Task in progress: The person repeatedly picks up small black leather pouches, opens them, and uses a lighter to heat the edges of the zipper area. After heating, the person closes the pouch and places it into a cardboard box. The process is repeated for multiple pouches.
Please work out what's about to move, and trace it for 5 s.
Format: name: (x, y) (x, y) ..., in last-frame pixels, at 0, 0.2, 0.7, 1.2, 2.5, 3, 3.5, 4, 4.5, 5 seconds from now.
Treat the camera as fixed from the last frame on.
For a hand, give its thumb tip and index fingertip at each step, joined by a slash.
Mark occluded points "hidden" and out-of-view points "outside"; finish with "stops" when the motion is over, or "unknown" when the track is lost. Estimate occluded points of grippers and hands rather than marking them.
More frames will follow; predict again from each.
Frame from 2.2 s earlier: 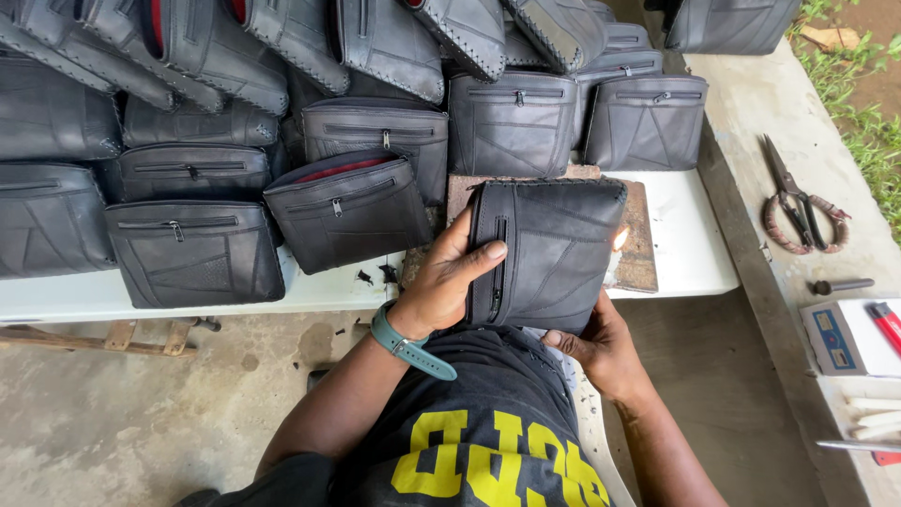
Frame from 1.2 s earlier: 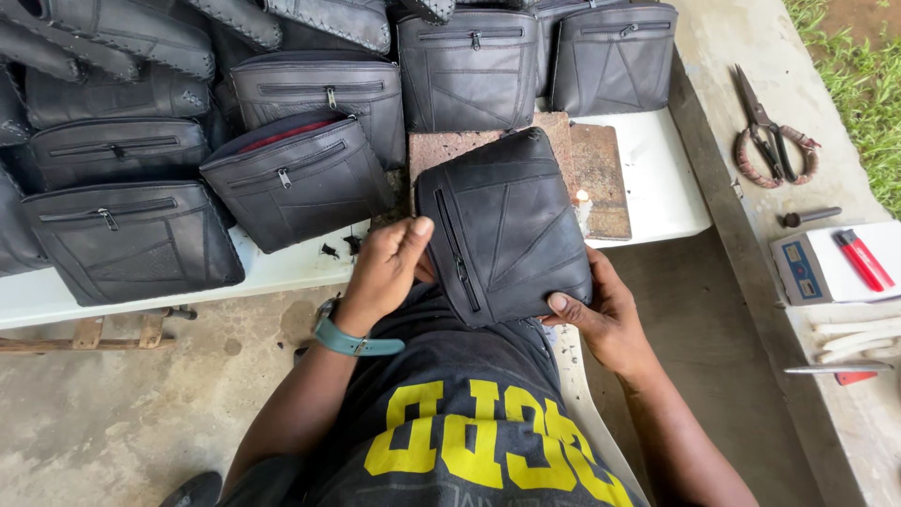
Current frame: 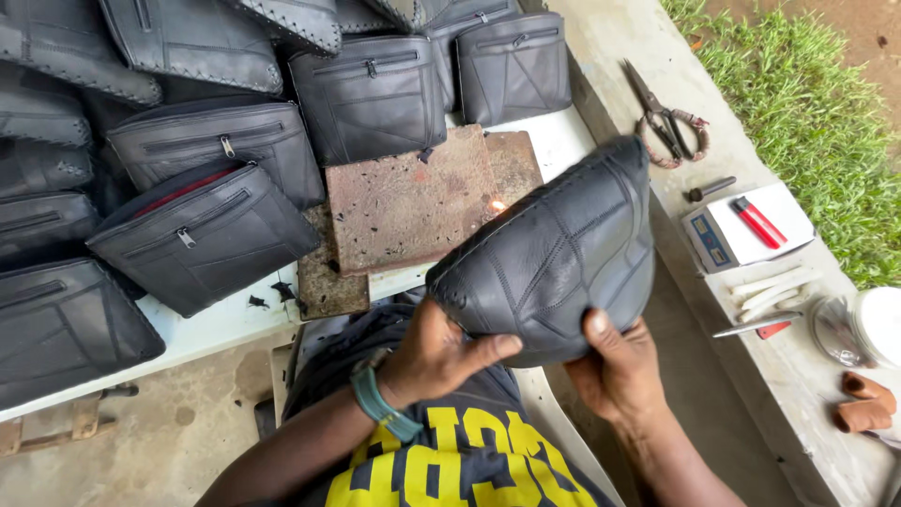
black leather zipper pouch: (552, 261) (521, 301) (569, 281) (560, 276) (546, 285) (540, 290) (539, 294) (522, 323) (525, 330) (518, 337)
left hand: (513, 360)/(512, 295) (466, 335)/(476, 291) (497, 334)/(497, 246) (511, 316)/(496, 264) (491, 310)/(482, 259) (482, 312)/(479, 259) (477, 314)/(469, 260) (482, 294)/(484, 246) (492, 315)/(487, 262) (486, 340)/(492, 283)
right hand: (595, 328)/(580, 293) (597, 424)/(568, 383) (603, 305)/(613, 274) (584, 318)/(605, 280) (571, 322)/(604, 291) (570, 323)/(612, 295) (572, 323)/(618, 296) (560, 339)/(586, 303) (559, 341)/(579, 299) (552, 344)/(571, 297)

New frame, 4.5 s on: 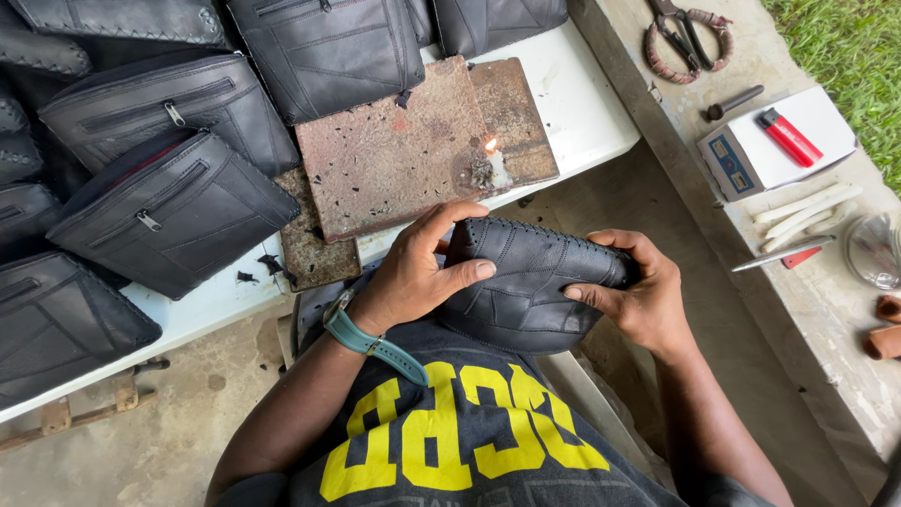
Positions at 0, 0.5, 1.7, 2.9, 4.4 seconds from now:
black leather zipper pouch: (532, 283) (524, 291) (505, 286) (444, 282) (431, 239)
left hand: (494, 271)/(486, 210) (489, 298)/(493, 235) (478, 295)/(492, 238) (426, 255)/(430, 206) (374, 90)/(411, 56)
right hand: (570, 291)/(591, 243) (563, 294)/(583, 242) (546, 289)/(576, 222) (541, 287)/(495, 225) (509, 160)/(502, 99)

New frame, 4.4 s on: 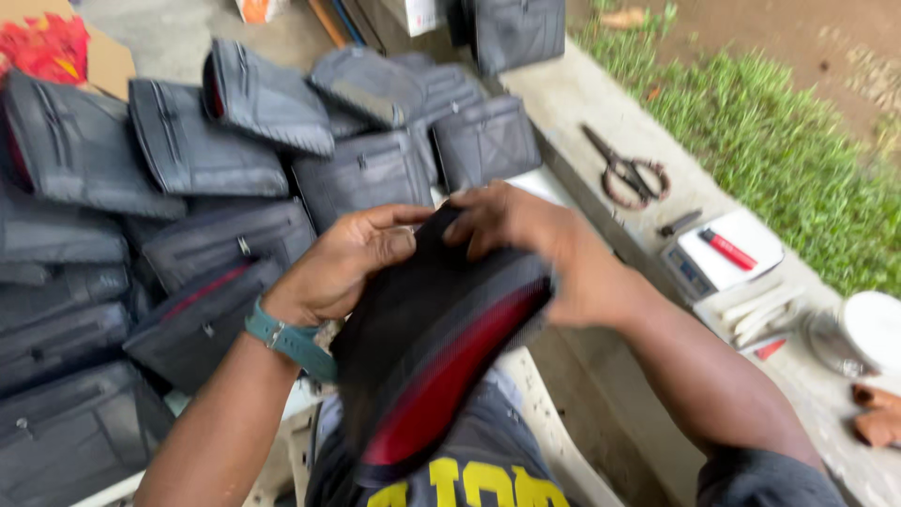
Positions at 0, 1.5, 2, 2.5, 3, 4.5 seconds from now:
black leather zipper pouch: (436, 338) (564, 19) (570, 58) (565, 29) stops
black leather zipper pouch: (487, 142) (487, 142) (487, 142) (539, 103) (551, 152) (476, 434)
left hand: (395, 232)/(421, 207) (539, 25)/outside (538, 72)/(534, 30) (496, 5)/(486, 7) (539, 235)/(531, 184) (459, 385)/(446, 362)
right hand: (494, 277)/(484, 238) (603, 130)/(621, 107) (511, 139)/(511, 93) (556, 117)/(557, 109) (579, 216)/(599, 197) (500, 408)/(513, 390)

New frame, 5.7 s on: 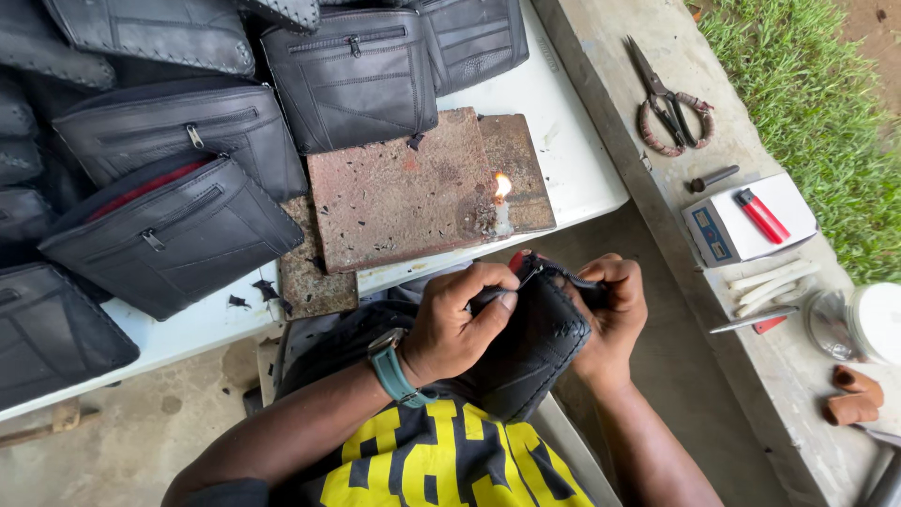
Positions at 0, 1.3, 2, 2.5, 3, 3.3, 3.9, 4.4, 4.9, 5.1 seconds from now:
black leather zipper pouch: (532, 338) (546, 279) (547, 289) (550, 290) (534, 292) (535, 292) (538, 294) (538, 317) (530, 324) (531, 323)
left hand: (509, 299)/(513, 283) (516, 261)/(520, 252) (515, 274)/(515, 266) (517, 276)/(515, 267) (510, 260)/(512, 254) (510, 260)/(511, 257) (507, 270)/(506, 262) (504, 354)/(527, 326) (516, 344)/(532, 303) (522, 340)/(534, 279)
right hand: (561, 279)/(591, 283) (546, 220)/(576, 222) (542, 231)/(569, 224) (539, 230)/(562, 222) (555, 238)/(578, 239) (554, 235)/(576, 238) (553, 243)/(577, 239) (561, 301)/(587, 299) (552, 304)/(576, 307) (548, 304)/(573, 307)

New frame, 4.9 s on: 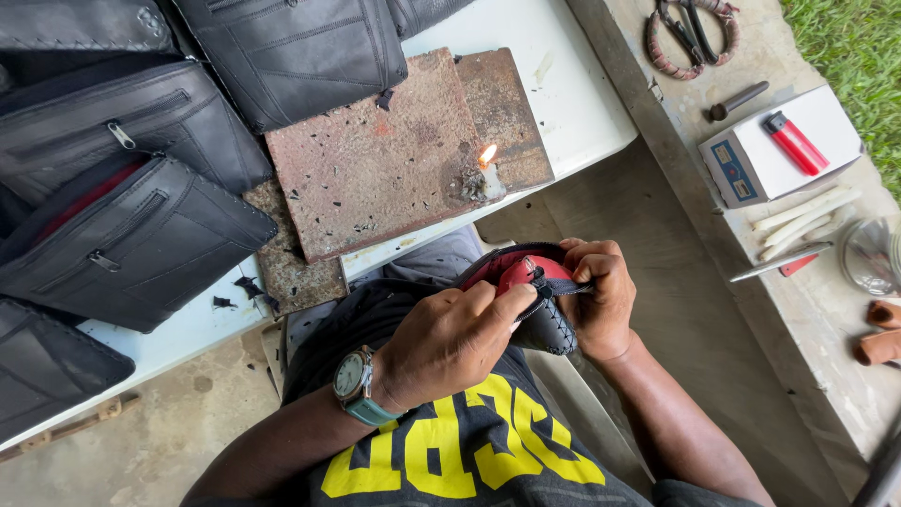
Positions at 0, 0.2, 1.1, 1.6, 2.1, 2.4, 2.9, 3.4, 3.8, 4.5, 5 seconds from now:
black leather zipper pouch: (528, 296) (529, 296) (524, 299) (483, 341) (430, 284) (406, 254) (461, 291) (524, 301) (522, 298) (517, 306) (514, 288)
left hand: (512, 323)/(525, 281) (517, 323)/(525, 256) (507, 320)/(510, 280) (422, 316)/(442, 288) (342, 285)/(365, 250) (305, 251)/(321, 215) (431, 306)/(451, 267) (478, 275)/(456, 260) (505, 276)/(493, 229) (483, 270)/(482, 233) (451, 279)/(430, 249)
right hand: (554, 266)/(581, 270) (550, 266)/(578, 271) (540, 271)/(574, 275) (494, 300)/(507, 284) (547, 234)/(462, 244) (559, 269)/(467, 221) (513, 305)/(551, 189) (570, 246)/(575, 213) (568, 245)/(569, 214) (558, 258)/(569, 226) (546, 285)/(548, 221)

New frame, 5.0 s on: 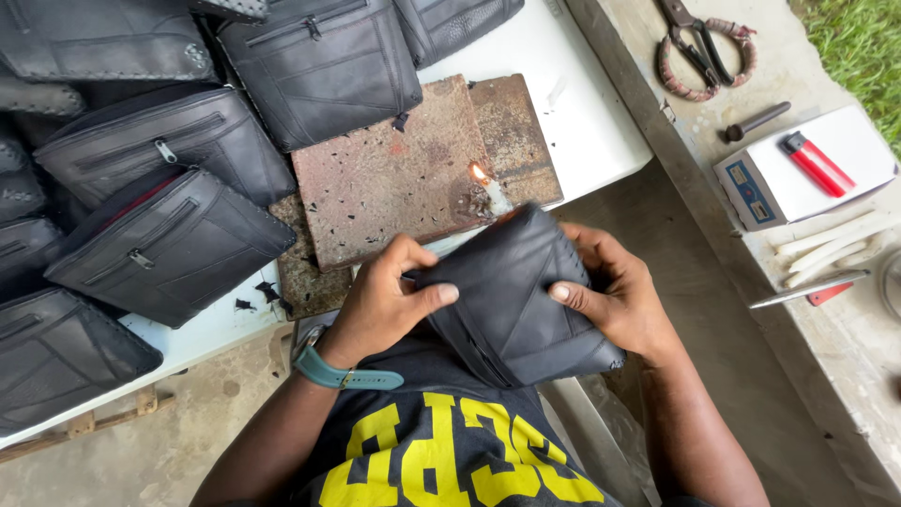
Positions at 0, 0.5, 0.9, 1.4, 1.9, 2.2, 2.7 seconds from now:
black leather zipper pouch: (518, 299) (500, 318) (513, 311) (495, 322) (493, 329) (479, 320) (473, 319)
left hand: (457, 289)/(438, 260) (472, 284)/(484, 217) (434, 304)/(458, 274) (475, 307)/(486, 232) (465, 307)/(461, 258) (463, 287)/(449, 255) (461, 285)/(449, 255)
right hand: (550, 296)/(554, 234) (532, 312)/(528, 245) (558, 294)/(551, 239) (525, 317)/(511, 251) (515, 324)/(497, 255) (498, 310)/(485, 256) (483, 309)/(477, 252)

